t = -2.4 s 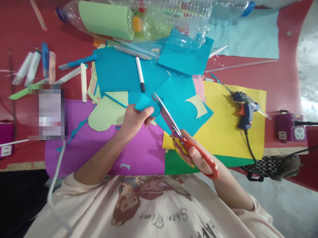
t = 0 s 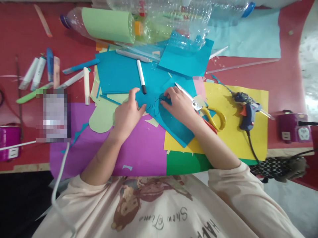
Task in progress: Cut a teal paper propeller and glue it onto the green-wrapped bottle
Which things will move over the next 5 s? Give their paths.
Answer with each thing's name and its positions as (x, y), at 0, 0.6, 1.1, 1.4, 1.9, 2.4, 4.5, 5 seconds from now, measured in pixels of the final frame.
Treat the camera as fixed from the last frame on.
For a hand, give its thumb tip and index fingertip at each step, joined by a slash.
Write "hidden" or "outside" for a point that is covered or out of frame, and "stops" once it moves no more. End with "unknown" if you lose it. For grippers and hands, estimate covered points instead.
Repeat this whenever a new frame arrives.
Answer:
scissors with red and yellow handles: (200, 108) (200, 108) (200, 108) (200, 108) (198, 110) (211, 120) hidden (183, 136)
teal paper propeller blade: (157, 105) (161, 103) (163, 99) (160, 105) (159, 108) stops
left hand: (145, 106)/(140, 94) (158, 111)/(160, 110) (167, 97)/(164, 96) (166, 101)/(166, 109) (164, 102)/(166, 115) (165, 107)/(165, 118) (162, 105)/(161, 122) (162, 106)/(161, 122)
right hand: (162, 101)/(163, 98) (162, 99)/(162, 99) (167, 90)/(169, 92) (176, 83)/(176, 97) (206, 126)/(201, 111) (201, 128)/(204, 120) unknown

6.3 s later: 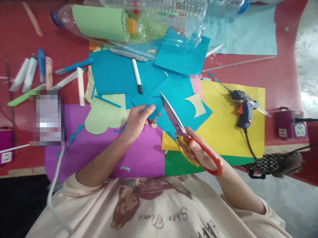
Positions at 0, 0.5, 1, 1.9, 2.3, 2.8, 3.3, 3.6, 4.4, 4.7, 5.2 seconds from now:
scissors with red and yellow handles: (185, 136) (185, 137) (185, 138) (186, 139) (186, 140) (186, 140) (186, 140) (186, 141) (199, 126) (196, 102) (195, 97)
teal paper propeller blade: (155, 107) (152, 106) (154, 110) (153, 107) (152, 105) (150, 104) (148, 103) (147, 103) (142, 100) (140, 98) (160, 111)
left hand: (157, 105)/(151, 118) (156, 105)/(152, 118) (160, 112)/(151, 122) (154, 107)/(148, 117) (152, 106)/(145, 116) (150, 103)/(143, 113) (151, 102)/(142, 112) (149, 101)/(143, 113) (145, 96)/(138, 109) (144, 94)/(137, 105) (166, 114)/(153, 116)
right hand: (188, 141)/(179, 141) (190, 143)/(176, 142) (201, 146)/(175, 135) unknown

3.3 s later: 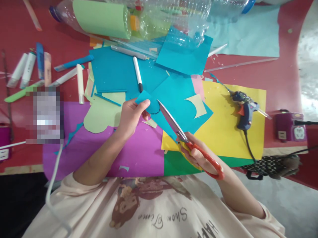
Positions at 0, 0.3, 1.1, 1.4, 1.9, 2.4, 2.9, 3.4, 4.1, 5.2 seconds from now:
scissors with red and yellow handles: (186, 141) (186, 141) (200, 127) (197, 102) (196, 98) stops
teal paper propeller blade: (138, 98) (138, 98) (138, 98) (138, 98) (138, 98) (140, 98) (137, 100) (150, 107) (152, 97) (158, 109)
teal paper propeller blade: (149, 102) (148, 102) (142, 99) (141, 96) (161, 111) (169, 101) (171, 100) (166, 106) (173, 97) (171, 99)
left hand: (151, 101)/(143, 111) (150, 100)/(144, 112) (146, 95)/(139, 108) (145, 93)/(137, 104) (167, 114)/(153, 116) (143, 106)/(140, 96) (133, 97)/(132, 95) (149, 105)/(145, 105) (150, 103)/(139, 103) (157, 115)/(162, 103)
right hand: (193, 151)/(176, 144) (193, 152)/(176, 145) (193, 134)/(188, 128) (194, 110)/(197, 99) (168, 110)/(167, 112) (166, 96)/(172, 102) (167, 95)/(168, 91) (162, 99)/(160, 105) (169, 96)/(174, 101) (169, 93)/(169, 97)

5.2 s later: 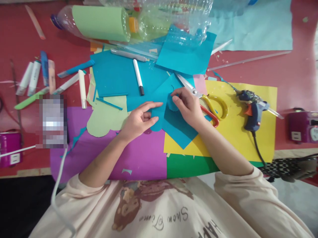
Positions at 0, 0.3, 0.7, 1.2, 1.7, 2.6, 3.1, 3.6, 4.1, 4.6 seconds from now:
dark blue hot glue gun: (255, 107) (255, 107) (255, 105) (270, 104) (193, 121) (191, 120) (194, 120) (197, 119) (208, 116) (190, 125)
left hand: (158, 118)/(163, 105) (158, 115)/(159, 101) (159, 117)/(158, 99) (161, 120)/(161, 99) (165, 124)/(165, 99) (162, 125)/(166, 99) (163, 126)/(165, 99) (164, 125)/(163, 98) stops
right hand: (170, 96)/(170, 99) (207, 103)/(207, 97) (240, 123)/(255, 122) (244, 128)/(246, 119) (190, 129)/(187, 138) (185, 128)/(190, 142) (188, 128)/(187, 136) (192, 128)/(193, 137) (198, 129)/(191, 134) (181, 132)/(183, 139)

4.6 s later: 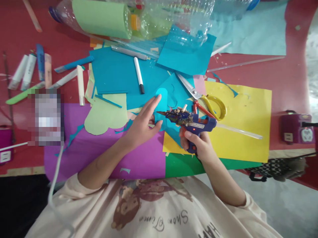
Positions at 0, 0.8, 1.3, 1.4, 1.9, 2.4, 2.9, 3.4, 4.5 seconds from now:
dark blue hot glue gun: (191, 124) (194, 123) (197, 121) (197, 121) (198, 121) (254, 106) (252, 106) stops
teal paper propeller blade: (161, 108) (161, 108) (160, 107) (160, 107) (160, 107) (152, 100) (151, 100) (150, 96) (159, 95)
teal paper propeller blade: (172, 100) (172, 100) (172, 100) (172, 100) (172, 100) (172, 100) (172, 100) (173, 100) (171, 115)
left hand: (163, 123)/(161, 96) (161, 121)/(161, 96) (162, 122)/(160, 94) (162, 122)/(160, 94) (161, 122)/(160, 94) (156, 116)/(149, 87) (155, 115)/(149, 87) (153, 113)/(148, 87) (157, 111)/(159, 87)
right hand: (181, 131)/(183, 138) (183, 131)/(186, 138) (187, 130)/(189, 138) (186, 130)/(189, 138) (187, 129)/(189, 137) (252, 107)/(252, 113) (216, 106)/(215, 107) (166, 103)/(172, 101) (163, 109)/(160, 110)

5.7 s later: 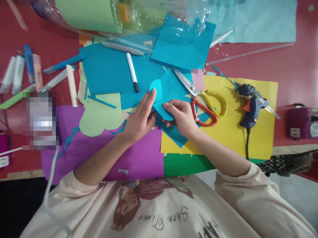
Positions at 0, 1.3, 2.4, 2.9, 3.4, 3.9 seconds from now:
teal paper propeller blade: (157, 96) (158, 97) (151, 107) (157, 109) (158, 114) (157, 113)
left hand: (156, 117)/(154, 92) (156, 117)/(158, 93) (145, 100)/(145, 102) (156, 108)/(157, 106) (157, 110)/(159, 105) (157, 109)/(157, 108)
right hand: (160, 102)/(167, 114) (158, 104)/(166, 114) (161, 106)/(166, 114) (162, 109)/(162, 114) (161, 110)/(160, 115) (161, 112)/(159, 115)

